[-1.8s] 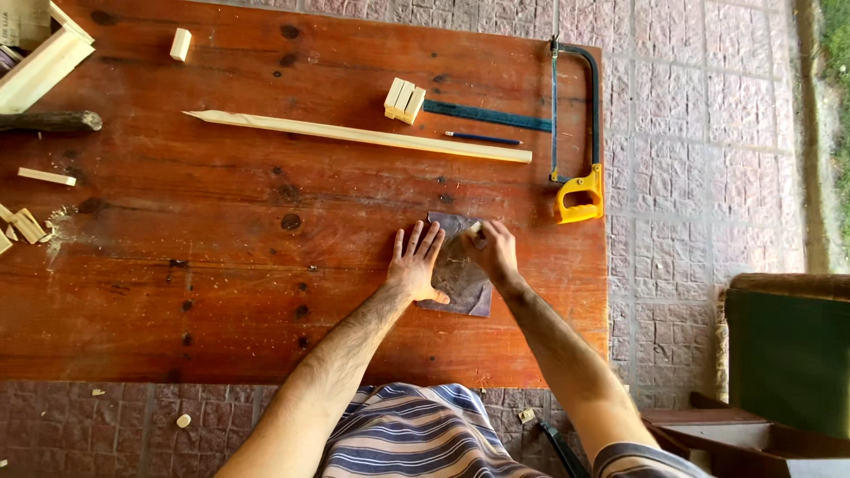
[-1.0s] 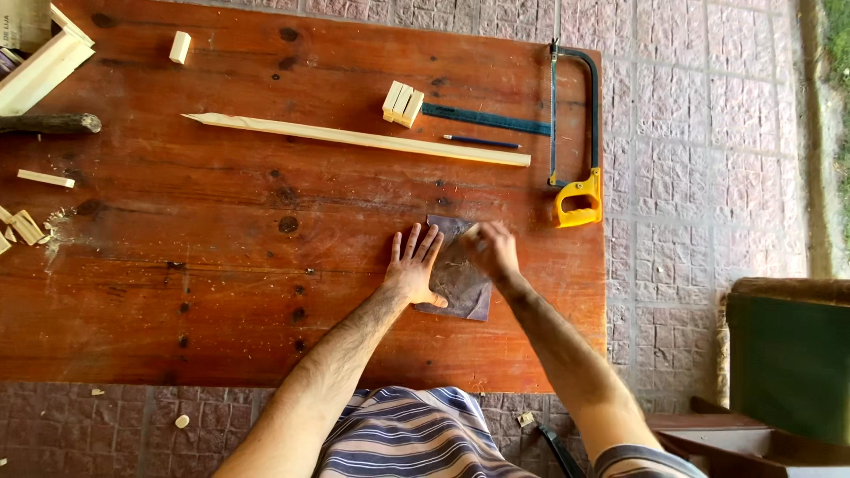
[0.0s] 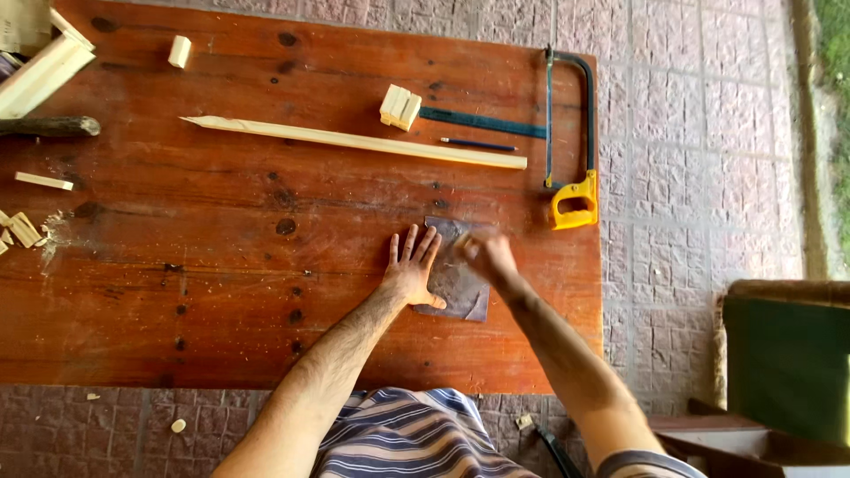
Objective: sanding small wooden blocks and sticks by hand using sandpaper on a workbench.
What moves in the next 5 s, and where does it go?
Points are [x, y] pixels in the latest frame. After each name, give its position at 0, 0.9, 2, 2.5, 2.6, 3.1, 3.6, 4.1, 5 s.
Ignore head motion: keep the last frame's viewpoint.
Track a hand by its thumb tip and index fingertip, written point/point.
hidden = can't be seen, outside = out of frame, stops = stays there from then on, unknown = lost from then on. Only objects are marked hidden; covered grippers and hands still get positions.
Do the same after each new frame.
small pale wooden block: [464, 244] [464, 243] [461, 246] [450, 265] [482, 234] [488, 224] [469, 238] [469, 251] [478, 259]
left hand: [447, 306]/[440, 236] [450, 307]/[442, 237] [449, 309]/[441, 237] [449, 308]/[440, 238] [449, 309]/[441, 237] [448, 310]/[440, 237] [476, 252]/[476, 224] [481, 267]/[476, 232] [488, 268]/[477, 246]
right hand: [460, 244]/[465, 247] [463, 245]/[468, 244] [455, 251]/[457, 250] [440, 272]/[442, 262] [470, 236]/[483, 233] [474, 225]/[484, 212] [485, 229]/[457, 228] [491, 237]/[445, 238] [493, 249]/[465, 292]

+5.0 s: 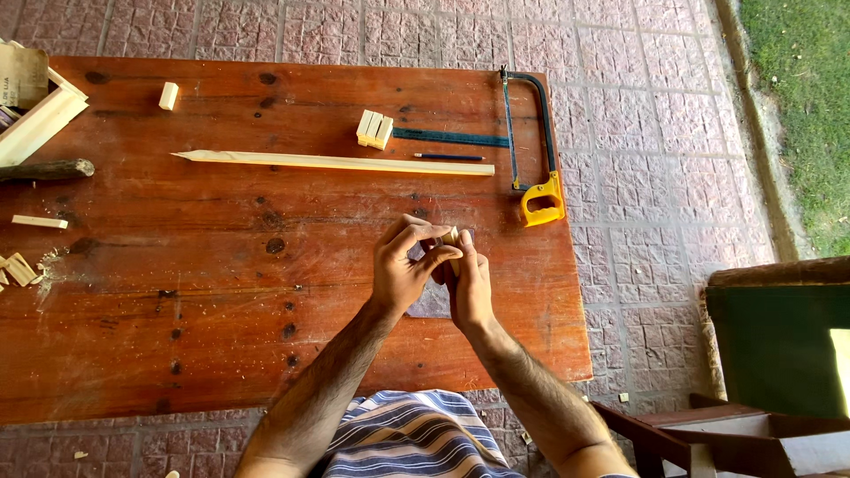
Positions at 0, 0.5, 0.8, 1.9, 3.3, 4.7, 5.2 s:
small pale wooden block: [452, 240] [449, 242] [448, 241] [444, 262] [445, 251] [444, 267] [444, 251]
left hand: [461, 245]/[449, 226] [458, 248]/[444, 214] [460, 250]/[445, 225] [436, 300]/[425, 244] stops
right hand: [465, 232]/[444, 274] [458, 232]/[439, 274] [456, 236]/[440, 276] [433, 268]/[436, 256] [442, 249]/[448, 245] [435, 270]/[439, 268] [444, 250]/[449, 251]

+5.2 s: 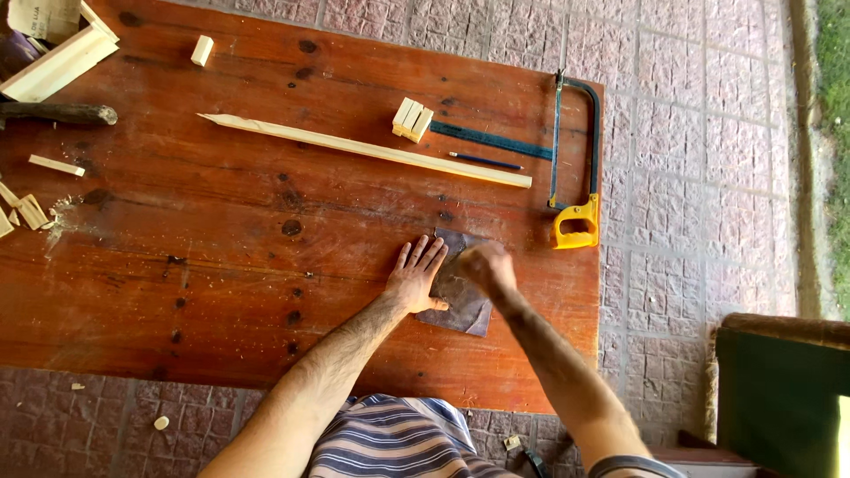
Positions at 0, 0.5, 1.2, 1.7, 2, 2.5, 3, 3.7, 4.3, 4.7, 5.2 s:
small pale wooden block: [464, 260] [481, 243] [495, 275] [496, 291] [503, 303] [501, 326] [502, 324] [470, 255] [452, 287] [451, 287] [461, 269]
left hand: [447, 309]/[446, 247] [461, 260]/[460, 224] [475, 269]/[479, 261] [489, 298]/[476, 294] [492, 308]/[476, 305] [497, 324]/[478, 324] [500, 321]/[478, 316] [458, 278]/[450, 235] [444, 319]/[445, 254] stops
right hand: [464, 259]/[469, 261] [470, 247]/[488, 235] [472, 275]/[499, 263] [479, 297]/[504, 282] [482, 321]/[484, 295] [513, 335]/[484, 304] [523, 318]/[474, 314] [462, 256]/[466, 243] [441, 290]/[441, 282] [448, 283]/[448, 278] [451, 276]/[454, 272]

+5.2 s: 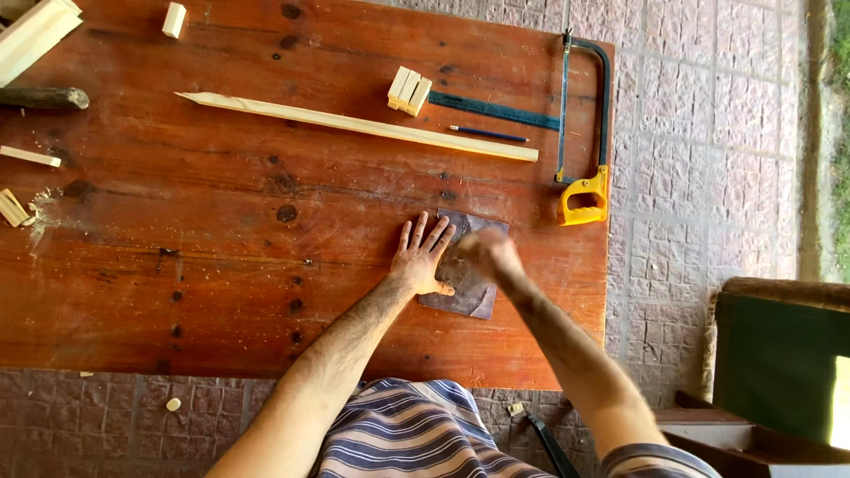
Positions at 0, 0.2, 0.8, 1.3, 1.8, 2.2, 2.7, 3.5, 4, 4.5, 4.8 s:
small pale wooden block: [466, 244] [463, 262] [462, 262] [461, 261] [467, 246] [454, 269] [461, 268] [476, 239] [483, 224] [502, 215] [505, 224]
left hand: [454, 294]/[453, 227] [454, 297]/[455, 229] [454, 295]/[455, 226] [453, 295]/[454, 228] [455, 292]/[455, 225] [456, 293]/[455, 226] [455, 293]/[456, 226] [459, 293]/[457, 226] [455, 294]/[456, 225] [451, 269]/[442, 217] [478, 250]/[479, 213]
right hand: [456, 251]/[460, 247] [450, 273]/[455, 268] [451, 266]/[452, 261] [450, 263]/[452, 261] [459, 253]/[465, 251] [444, 272]/[450, 270] [451, 274]/[448, 266] [470, 244]/[474, 240] [473, 230]/[483, 226] [483, 215]/[487, 203] [511, 219]/[489, 218]

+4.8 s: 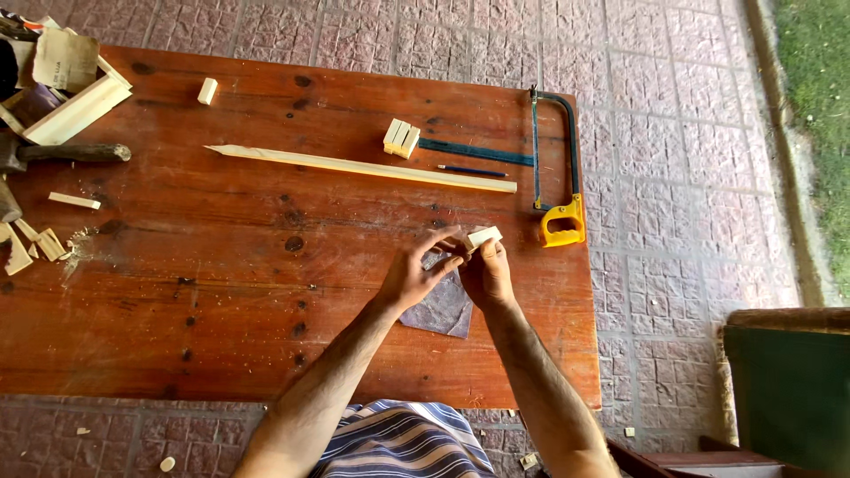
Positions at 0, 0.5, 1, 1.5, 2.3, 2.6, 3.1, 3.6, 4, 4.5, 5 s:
small pale wooden block: [483, 238] [466, 246] [461, 244] [463, 250] [462, 254] [462, 253] [461, 251] [448, 277] [450, 271] [443, 290] [450, 281]
left hand: [462, 261]/[460, 229] [463, 276]/[464, 252] [455, 242]/[464, 236] [467, 270]/[473, 243] [454, 262]/[452, 245] [459, 267]/[455, 252] [453, 267]/[454, 246] [440, 318]/[431, 256] stops
right hand: [488, 232]/[470, 234] [481, 245]/[443, 242] [487, 230]/[451, 257] [493, 239]/[456, 262] [449, 262]/[464, 239] [445, 259]/[460, 241] [450, 255]/[460, 231] [443, 283]/[443, 268] [442, 275]/[448, 272] [435, 297]/[435, 287] [450, 289]/[453, 277]

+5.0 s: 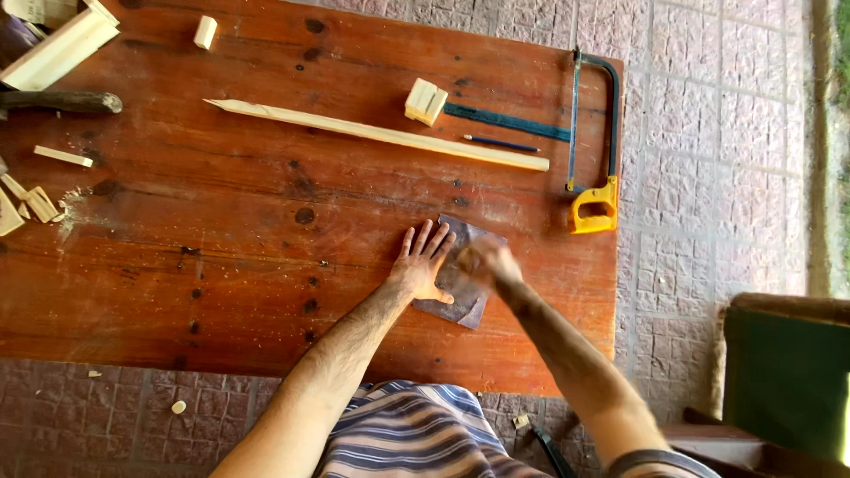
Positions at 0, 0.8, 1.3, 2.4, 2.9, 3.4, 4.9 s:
small pale wooden block: [469, 259] [455, 273] [460, 269] [453, 279] [469, 269] [467, 256] [489, 224]
left hand: [454, 302]/[454, 235] [456, 301]/[455, 235] [457, 301]/[457, 234] [458, 304]/[456, 237] [455, 301]/[457, 234] [455, 302]/[456, 234] [474, 232]/[478, 205]
right hand: [468, 267]/[473, 255] [447, 275]/[454, 273] [445, 275]/[456, 271] [444, 282]/[446, 275] [455, 283]/[462, 270] [460, 262]/[470, 254] [470, 231]/[480, 214]

